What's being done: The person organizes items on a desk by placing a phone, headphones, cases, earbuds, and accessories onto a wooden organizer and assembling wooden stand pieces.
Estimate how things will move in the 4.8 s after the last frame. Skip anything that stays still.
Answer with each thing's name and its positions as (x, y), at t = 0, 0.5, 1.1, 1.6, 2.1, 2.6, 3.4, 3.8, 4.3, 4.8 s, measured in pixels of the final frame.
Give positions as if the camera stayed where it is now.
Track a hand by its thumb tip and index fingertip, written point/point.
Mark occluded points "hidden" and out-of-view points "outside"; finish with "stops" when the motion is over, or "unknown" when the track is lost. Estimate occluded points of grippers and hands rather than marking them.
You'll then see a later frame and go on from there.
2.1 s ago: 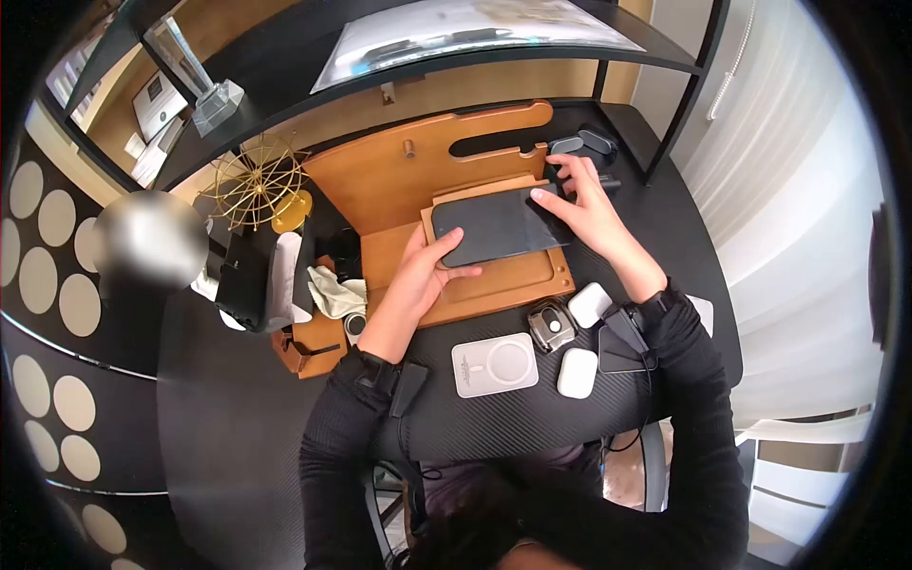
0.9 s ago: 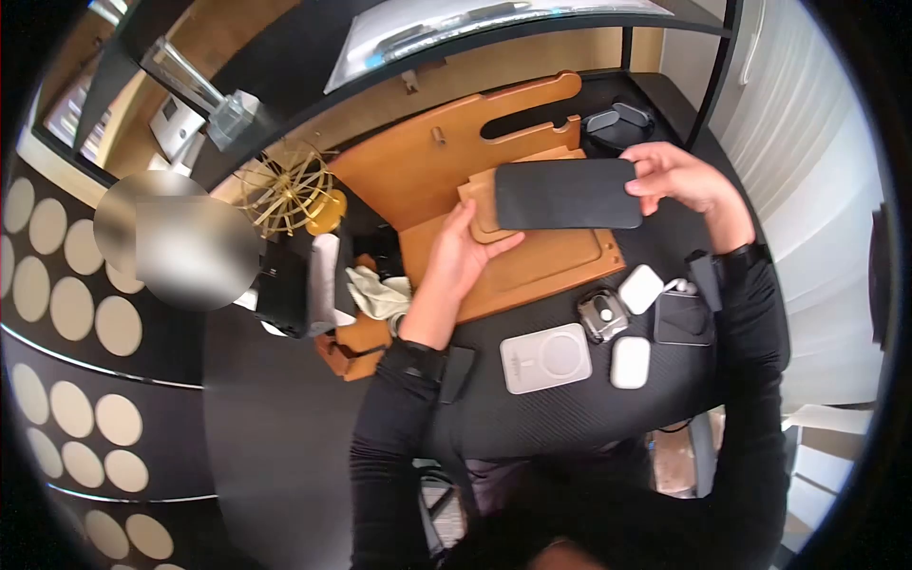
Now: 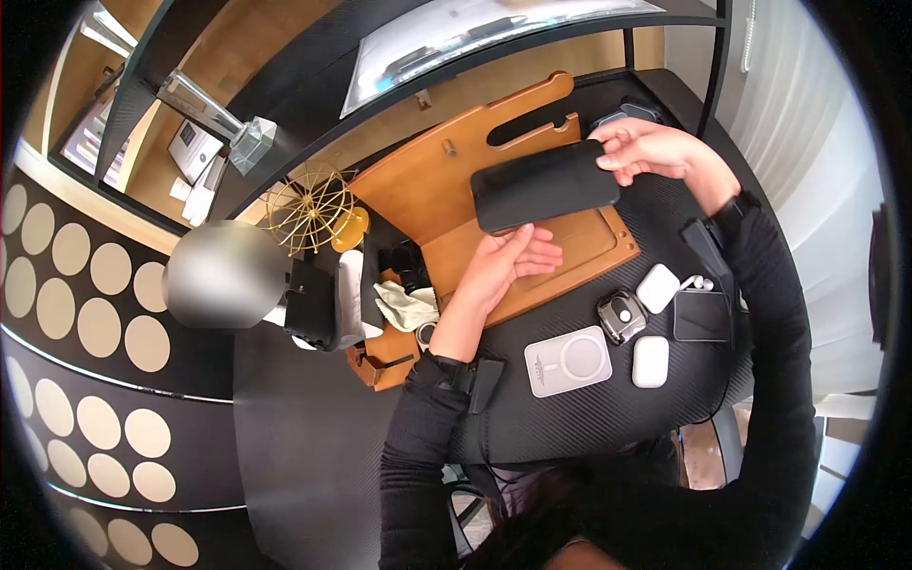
black headphones: (627, 115) (615, 132) (565, 106) (593, 122) stops
silver tin lid: (758, 294) (758, 294) (758, 294) (756, 286) (701, 310) (635, 265) (571, 232) stops
metal tin base with dark lining: (701, 316) (701, 316) (701, 316) (701, 316) (691, 322) (625, 277) (570, 240) stops
pair of white earbuds: (695, 282) (695, 282) (695, 282) (695, 282) (695, 282) (695, 282) (695, 282) (689, 286) (704, 275) (609, 347)
square white earbud case: (657, 288) (657, 288) (657, 288) (657, 288) (657, 288) (657, 288) (657, 288) (657, 288) (668, 280) (580, 331)
white magnetic power bank: (567, 361) (567, 361) (567, 361) (567, 361) (567, 361) (567, 361) (567, 361) (578, 358) (586, 364) (586, 364)
left hand: (526, 223)/(546, 233) (519, 227)/(543, 232) (522, 226)/(549, 245) (566, 295)/(570, 262) (554, 309)/(568, 281) (556, 302)/(562, 285) (575, 395)/(585, 334) (585, 389)/(593, 326) (661, 300)/(658, 264) (596, 346)/(584, 311)
right hand: (598, 161)/(587, 154) (611, 145)/(611, 119) (599, 145)/(577, 118) (757, 324)/(740, 257) (692, 348)/(681, 304) (634, 296)/(642, 257) (688, 282)/(675, 248) (697, 289)/(692, 277) (699, 277)/(689, 259) (617, 350)/(601, 338)

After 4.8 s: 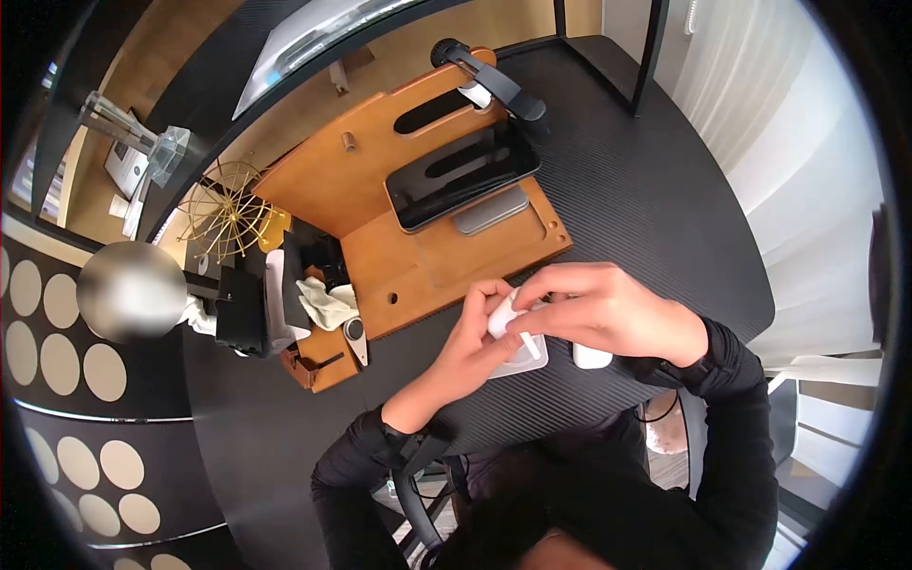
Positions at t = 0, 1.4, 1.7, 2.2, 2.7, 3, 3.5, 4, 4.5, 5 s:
pair of white earbuds: (529, 339) (549, 327) (534, 303) (531, 295) (541, 291) (541, 294) (537, 302) (527, 301) (523, 300) hidden
square white earbud case: (506, 316) (525, 340) (530, 335) (525, 323) (526, 323) (527, 327) (524, 327) (521, 325) (523, 323) (450, 273)
left hand: (524, 332)/(510, 294) (535, 361)/(538, 300) (536, 351)/(529, 287) (530, 335)/(521, 276) (531, 341)/(520, 281) (533, 347)/(528, 284) (531, 344)/(521, 280) (529, 344)/(520, 276) (530, 347)/(521, 282) (468, 296)/(446, 248)
right hand: (544, 338)/(522, 327) (552, 326)/(543, 315) (541, 319)/(530, 302) (541, 303)/(531, 288) (542, 304)/(542, 286) (539, 306)/(539, 288) (547, 317)/(531, 304) (550, 311)/(537, 298) (554, 313)/(535, 302) (604, 342)/(597, 310)

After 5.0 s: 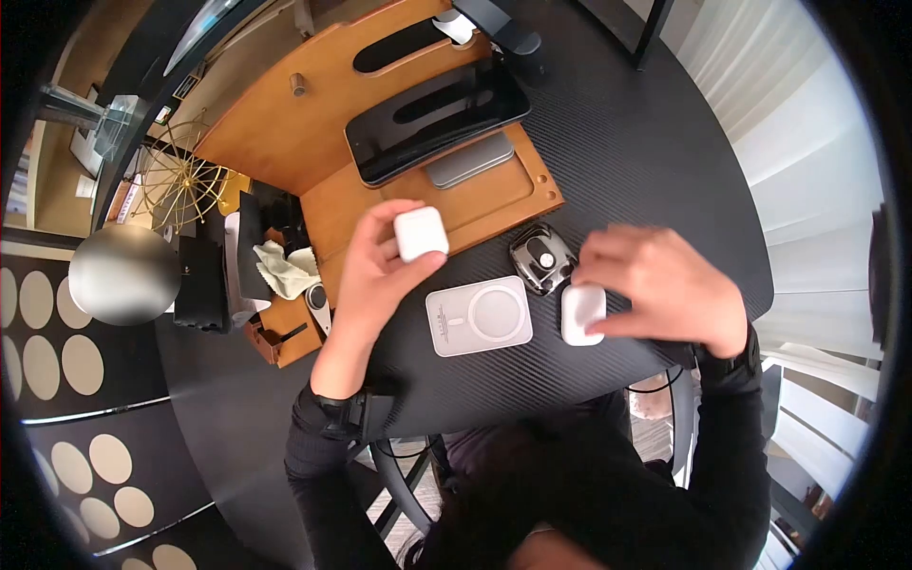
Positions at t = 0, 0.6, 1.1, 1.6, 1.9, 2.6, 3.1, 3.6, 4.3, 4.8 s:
square white earbud case: (420, 234) (361, 226) (392, 188) (400, 186) (393, 190) stops
oblong white earbud case: (583, 313) (403, 221) hidden hidden hidden hidden hidden hidden hidden hidden
transparent black earbud case: (543, 258) (543, 258) (534, 259) (538, 245) (513, 185) (506, 185) stops
white magnetic power bank: (479, 316) (479, 316) (479, 316) (479, 316) (475, 325) (419, 224) (347, 268) stops
cream cleaning cloth: (286, 269) (286, 269) (286, 269) (286, 269) (286, 269) (286, 269) (286, 269) (272, 255) (135, 305) (124, 270)
black leather glasses case: (201, 284) (201, 284) (201, 284) (201, 284) (201, 284) (201, 284) (201, 284) (194, 274) (166, 302) (154, 288)
left hand: (441, 261)/(416, 205) (375, 249)/(334, 195) (404, 200)/(341, 158) (411, 201)/(352, 141) (473, 375)/(463, 291) (443, 262)/(436, 231) (197, 330)/(192, 326) (217, 304)/(211, 295) (166, 320)/(140, 320) (167, 357)/(144, 347)
right hand: (600, 321)/(594, 283) (431, 244)/(425, 213) (556, 296)/(538, 239) (557, 280)/(532, 214) (533, 218)/(513, 162) (533, 221)/(498, 159) (368, 315)/(365, 288) (286, 278)/(287, 237) (131, 317)/(122, 270) (138, 295)/(127, 261)

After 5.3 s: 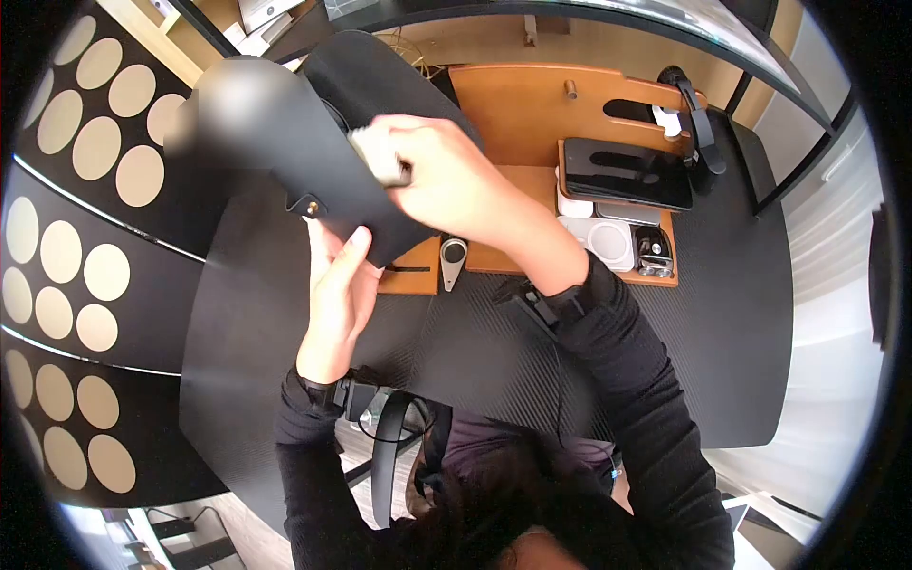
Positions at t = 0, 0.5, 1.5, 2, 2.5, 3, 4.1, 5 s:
cream cleaning cloth: (376, 151) (401, 188) hidden hidden hidden hidden hidden hidden
black leather glasses case: (349, 160) (379, 197) (377, 212) (353, 220) (425, 208) (391, 192) (389, 188) (506, 134)
black sunglasses: hidden hidden hidden (413, 214) (483, 187) hidden hidden hidden
left hand: (358, 225)/(337, 172) (370, 215)/(394, 191) (313, 228)/(411, 203) (353, 266)/(395, 217) (408, 237)/(410, 198) (371, 213)/(401, 192) (417, 232)/(365, 187) (393, 203)/(363, 178)
right hand: (380, 182)/(357, 157) (413, 195)/(400, 181) (372, 231)/(376, 161) (408, 238)/(389, 203) (477, 189)/(460, 190) (439, 222)/(419, 212) (391, 203)/(403, 191) (518, 108)/(516, 97)

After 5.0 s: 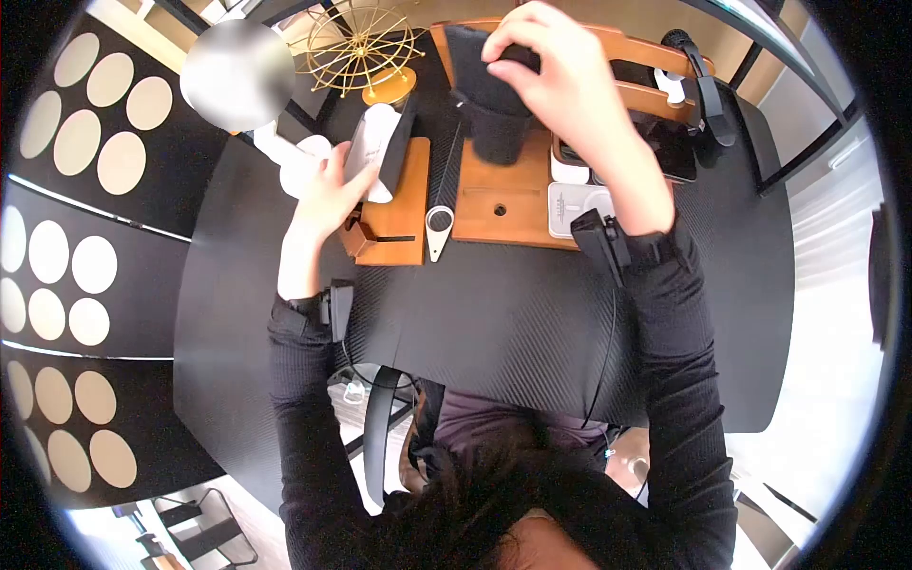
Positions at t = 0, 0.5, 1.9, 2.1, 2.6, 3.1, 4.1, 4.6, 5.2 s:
black leather glasses case: (493, 93) (474, 98) (496, 45) stops
gray folding glasses case: (378, 148) (387, 148) (482, 113) (482, 112) (447, 98) (477, 109) (468, 102) (486, 121) (493, 113)
teardrop-shaped metal ring tool: (437, 228) (437, 228) (437, 228) (437, 228) (437, 228) (437, 228) (443, 207) (428, 118) (573, 57)
left hand: (375, 170)/(345, 145) (374, 148)/(360, 125) (399, 210)/(384, 155) (372, 242)/(349, 187) (371, 242)/(355, 192) (391, 216)/(369, 177) (436, 201)/(432, 192) (421, 126)/(416, 107) (516, 136)/(460, 89)
right hand: (506, 63)/(504, 51) (493, 81)/(485, 67) (486, 114)/(468, 53) (482, 92)/(472, 46) (427, 188)/(423, 179) (475, 127)/(454, 131) (458, 127)/(451, 131) (436, 135)/(454, 134) (573, 44)/(585, 51)

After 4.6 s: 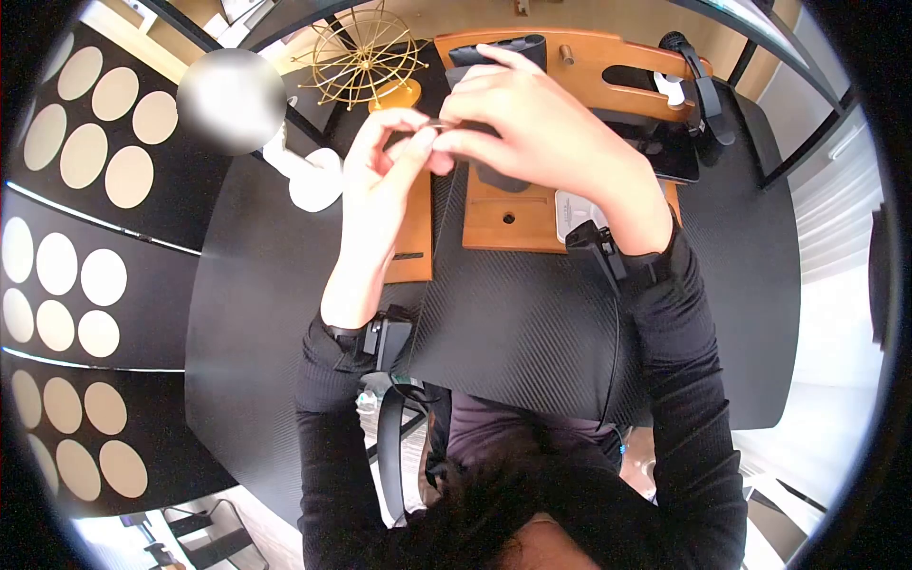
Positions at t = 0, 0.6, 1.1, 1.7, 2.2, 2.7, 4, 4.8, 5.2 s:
black leather glasses case: (496, 54) (496, 54) (496, 54) (488, 67) (463, 61) stops
teardrop-shaped metal ring tool: (436, 130) (574, 65) hidden hidden hidden (566, 65) stops
small notched wooden stand piece: (351, 237) (351, 237) (351, 237) (351, 237) (351, 237) (351, 237) (374, 270) (480, 337) (464, 346)
slotted wooden board: (412, 221) (412, 221) (412, 221) (412, 221) (412, 221) (412, 221) (412, 221) (384, 226) (387, 241)
left hand: (429, 137)/(423, 120) (521, 145)/(464, 100) (515, 148)/(464, 103) (499, 150)/(489, 106) (488, 135)/(457, 86) (381, 208)/(358, 171) (368, 253)/(382, 235) (380, 287)/(353, 210) (365, 273)/(348, 218)
right hand: (444, 146)/(461, 145) (572, 52)/(584, 58) (543, 47)/(543, 15) (511, 52)/(520, 45) (499, 40)/(503, 33) (452, 117)/(452, 112) (407, 276)/(393, 249) (488, 325)/(483, 317) (492, 320)/(491, 314)

